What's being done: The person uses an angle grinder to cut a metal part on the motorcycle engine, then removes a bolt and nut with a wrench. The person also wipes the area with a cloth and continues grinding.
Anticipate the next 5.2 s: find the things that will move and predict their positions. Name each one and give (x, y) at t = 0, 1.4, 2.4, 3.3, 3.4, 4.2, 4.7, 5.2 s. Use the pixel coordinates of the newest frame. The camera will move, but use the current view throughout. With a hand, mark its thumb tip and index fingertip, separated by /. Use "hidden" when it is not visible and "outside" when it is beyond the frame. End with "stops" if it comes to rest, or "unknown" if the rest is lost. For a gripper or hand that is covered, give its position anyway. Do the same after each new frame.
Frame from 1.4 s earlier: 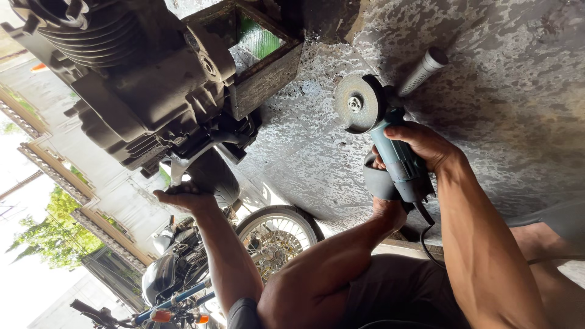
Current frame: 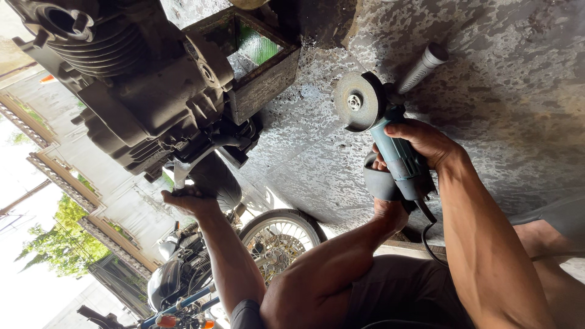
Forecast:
teal angle grinder: (388, 132) (396, 140) (421, 149) (476, 189) (477, 198) (459, 207) (442, 217) (429, 214)
left hand: (159, 194)/(185, 197) (147, 204)/(175, 203) (154, 212)/(181, 215) (122, 252)/(166, 244) (118, 256)/(163, 246) (120, 245)/(164, 236) stops
right hand: (389, 131)/(378, 137) (397, 142)/(383, 144) (427, 150)/(406, 153) (485, 201)/(450, 189) (483, 210)/(449, 193) (463, 223)/(435, 200) (441, 231)/(422, 219) (427, 219)/(413, 222)

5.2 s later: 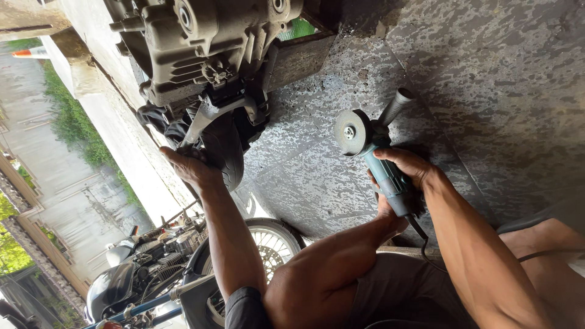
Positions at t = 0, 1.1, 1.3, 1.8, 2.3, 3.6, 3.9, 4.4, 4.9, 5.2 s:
teal angle grinder: (378, 155) (374, 150) (371, 150) (369, 154) (370, 154) (377, 154) (377, 153) (335, 148) (328, 146) (325, 161)
left hand: (159, 150)/(187, 159) (164, 143)/(191, 135) (165, 143)/(191, 135) (163, 150)/(187, 137) (164, 150)/(187, 136) (170, 148)/(194, 138) (169, 152)/(197, 141) (164, 150)/(188, 147) (164, 142)/(184, 147) (168, 143)/(194, 135)
right hand: (376, 154)/(368, 166) (373, 146)/(368, 159) (369, 148)/(365, 158) (367, 149)/(363, 161) (367, 152)/(364, 161) (375, 152)/(374, 165) (375, 153)/(373, 162) (334, 149)/(326, 154) (329, 151)/(316, 148) (326, 167)/(317, 162)

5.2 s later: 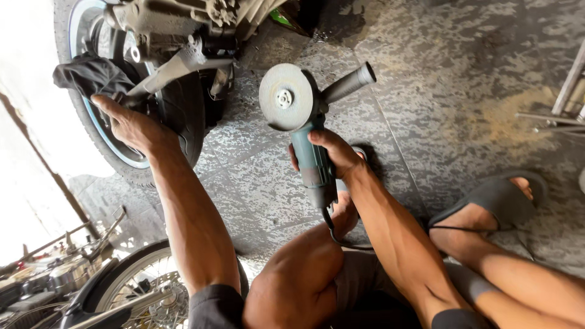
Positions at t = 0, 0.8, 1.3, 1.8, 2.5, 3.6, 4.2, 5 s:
teal angle grinder: (305, 135) (336, 132) (295, 118) (269, 132) (272, 122) (270, 109) stops
left hand: (93, 104)/(131, 105) (327, 206)/(310, 168) (199, 93)/(134, 50) (151, 73)/(89, 40) (138, 80)/(67, 72) (119, 85)/(60, 83) (125, 89)/(61, 89) (217, 144)/(204, 140)
right hand: (313, 136)/(291, 141) (340, 136)/(320, 125) (293, 120)/(278, 123) (264, 133)/(263, 138) (268, 130)/(260, 130) (267, 114)/(258, 118) stops

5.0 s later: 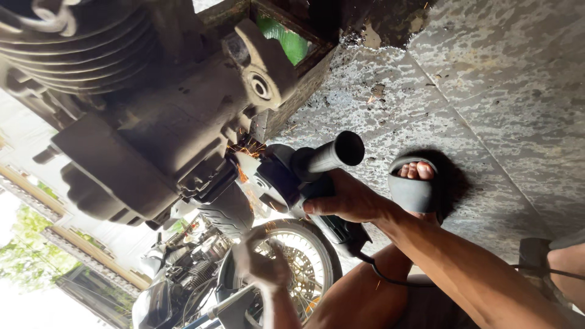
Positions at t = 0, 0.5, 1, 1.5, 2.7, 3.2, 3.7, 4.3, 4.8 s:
left hand: (269, 231)/(256, 228) (341, 239)/(334, 198) (342, 237)/(333, 199) (341, 239)/(334, 204) (343, 238)/(339, 207) (341, 242)/(338, 212) stops
right hand: (306, 210)/(300, 190) (307, 212)/(304, 203) (305, 210)/(306, 204) (307, 210)/(305, 203) stops

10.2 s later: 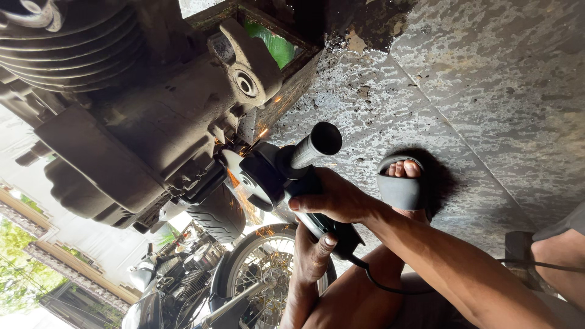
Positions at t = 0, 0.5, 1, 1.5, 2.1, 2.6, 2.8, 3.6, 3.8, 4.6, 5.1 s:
right hand: (293, 207)/(286, 193) (293, 207)/(287, 193) (292, 208)/(285, 191) (293, 207)/(284, 190) (293, 205)/(294, 199) (294, 205)/(293, 201) (292, 205)/(293, 199) (293, 205)/(293, 198) (293, 205)/(296, 201) (293, 206)/(290, 196) (293, 209)/(283, 191)

